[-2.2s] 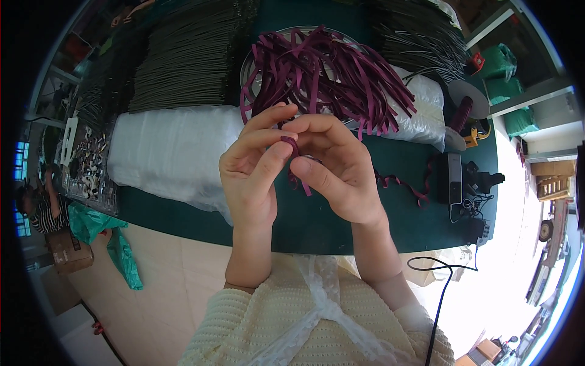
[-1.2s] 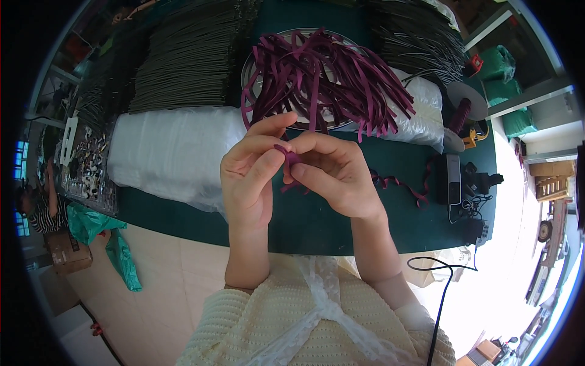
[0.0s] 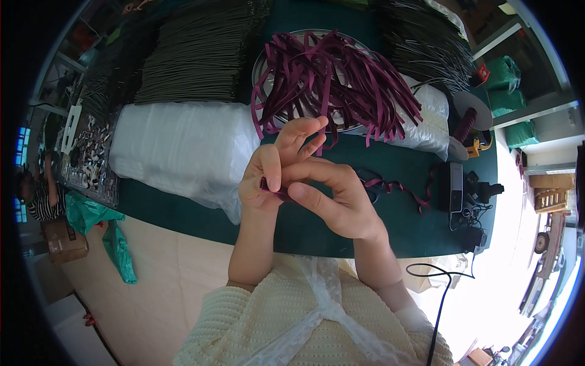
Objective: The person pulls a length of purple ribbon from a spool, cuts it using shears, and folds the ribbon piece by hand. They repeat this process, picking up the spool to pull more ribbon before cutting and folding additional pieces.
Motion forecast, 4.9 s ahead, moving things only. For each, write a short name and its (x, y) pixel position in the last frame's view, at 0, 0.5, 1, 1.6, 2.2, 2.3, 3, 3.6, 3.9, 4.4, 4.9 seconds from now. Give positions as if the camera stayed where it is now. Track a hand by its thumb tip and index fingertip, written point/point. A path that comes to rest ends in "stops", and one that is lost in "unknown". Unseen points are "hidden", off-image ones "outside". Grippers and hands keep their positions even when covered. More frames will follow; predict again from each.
long curly purple ribbon: (373, 183) (370, 182) (302, 169) (300, 174) (305, 171) (305, 171) (314, 204) (318, 186) (322, 186) (322, 184) (323, 196)
purple ribbon strip: (274, 189) (275, 192) (296, 194) (294, 173) (287, 184) (285, 184) (261, 189) (259, 182) (261, 184) stops
left hand: (262, 190)/(267, 193) (272, 195)/(274, 195) (292, 184)/(304, 160) (288, 171)/(291, 158) (263, 170)/(265, 163) (259, 170)/(263, 163) (185, 165)/(193, 162) (172, 171)/(179, 167) (166, 175)/(173, 168) (161, 179)/(166, 171) (159, 178)/(164, 169)
right hand: (295, 187)/(286, 176) (290, 201)/(286, 199) (311, 179)/(313, 176) (307, 185)/(311, 171) (300, 207)/(304, 201) (300, 209)/(304, 202) (324, 217)/(323, 224) (336, 196)/(331, 199) (339, 197)/(337, 196) (342, 200)/(345, 197) (343, 199)/(346, 198)

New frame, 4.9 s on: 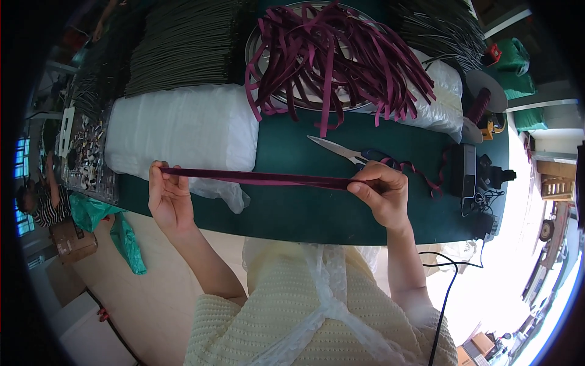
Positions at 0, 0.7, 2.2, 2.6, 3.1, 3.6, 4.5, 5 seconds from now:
long curly purple ribbon: (329, 184) (308, 163) (373, 171) (380, 170) (378, 169) (295, 172) (324, 169) (327, 165)
purple ribbon strip: (258, 177) (265, 173) (248, 184) (250, 182) (238, 181) (237, 172) (254, 171) (253, 169)
left hand: (152, 173)/(156, 164) (221, 172)/(223, 166) (238, 184)/(239, 174) (239, 182)/(241, 174) (190, 177)/(196, 168) (154, 173)/(161, 169) (153, 178)/(157, 172) (151, 181)/(156, 174)
right hand: (350, 186)/(354, 184) (321, 171)/(318, 152) (259, 186)/(248, 176) (260, 185)/(254, 191) (271, 192)/(264, 197) (313, 178)/(310, 172) (343, 172)/(346, 167) (349, 166)/(348, 160)

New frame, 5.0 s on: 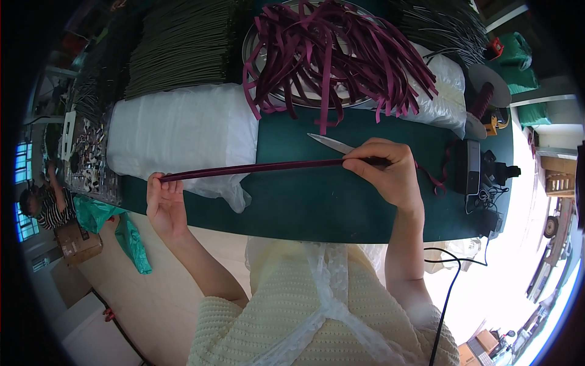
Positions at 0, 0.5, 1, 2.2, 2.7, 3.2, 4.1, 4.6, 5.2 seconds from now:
blue-handled shears: (344, 147) (344, 147) (344, 147) (344, 147) (344, 147) (344, 147) (348, 159) (340, 167) (345, 221)
long curly purple ribbon: (327, 163) (327, 162) (328, 175) (394, 161) (392, 158) (393, 157) (351, 186) (330, 179) (362, 160)
purple ribbon strip: (253, 168) (255, 166) (258, 174) (273, 177) (274, 176) (273, 176) (270, 177) (284, 193) (261, 173)
left hand: (152, 182)/(157, 175) (161, 174)/(165, 166) (164, 175)/(168, 169) (338, 197)/(336, 205) (336, 194)/(338, 196) (334, 192)/(337, 190) (314, 201)/(314, 201) (301, 192)/(303, 191) (278, 165)/(284, 167)
right hand: (350, 163)/(349, 157) (349, 164)/(350, 160) (350, 174)/(351, 169) (349, 198)/(348, 192) (359, 192)/(356, 186) (356, 186)/(354, 181) (373, 170)/(374, 156) (363, 193)/(363, 170) (358, 265)/(338, 236)

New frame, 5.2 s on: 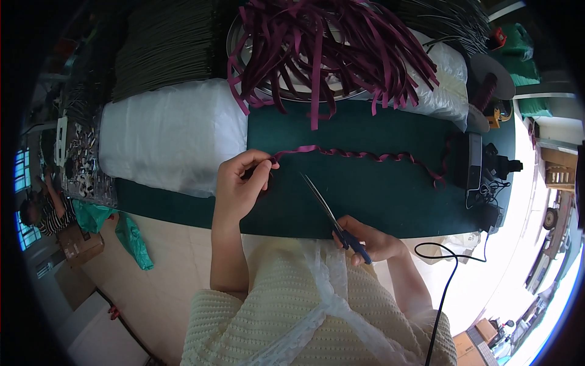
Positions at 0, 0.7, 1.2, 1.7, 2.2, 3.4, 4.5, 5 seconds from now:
blue-handled shears: (336, 226) (315, 214) (314, 212) (314, 213) (315, 215) (321, 214) (362, 136) (362, 136)
long curly purple ribbon: (356, 155) (361, 160) (363, 163) (362, 163) (359, 163) (324, 201) stops
purple ribbon strip: (250, 172) (257, 185) (261, 187) (262, 188) (262, 188) (262, 181) (247, 182) (274, 156)
purple ribbon strip: hidden hidden hidden hidden hidden hidden (315, 171) (295, 163)
left hand: (268, 162)/(274, 164) (276, 175)/(282, 177) (281, 176)/(283, 182) (281, 176)/(285, 182) (281, 177)/(285, 183) (279, 174)/(285, 181) (307, 172)/(317, 181) (268, 159)/(284, 161)
right hand: (353, 264)/(334, 233) (330, 258)/(312, 222) (321, 252)/(313, 222) (321, 251)/(315, 225) (320, 253)/(316, 225) (320, 242)/(325, 223) (326, 177)/(324, 164) (328, 151)/(328, 144)

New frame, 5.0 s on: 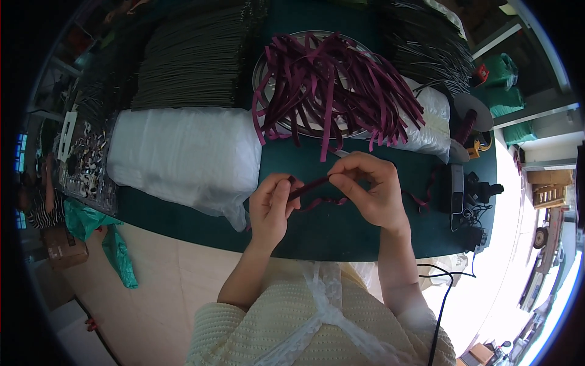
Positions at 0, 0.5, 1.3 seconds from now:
long curly purple ribbon: (340, 201) (340, 201) (369, 204)
purple ribbon strip: (291, 180) (271, 204) (272, 178)
purple ribbon strip: (309, 187) (311, 105) hidden
left hand: (286, 182)/(298, 186) (261, 203)/(276, 210) (267, 180)/(271, 174)
right hand: (338, 177)/(338, 171) (352, 12)/(351, 9) (295, 218)/(297, 208)

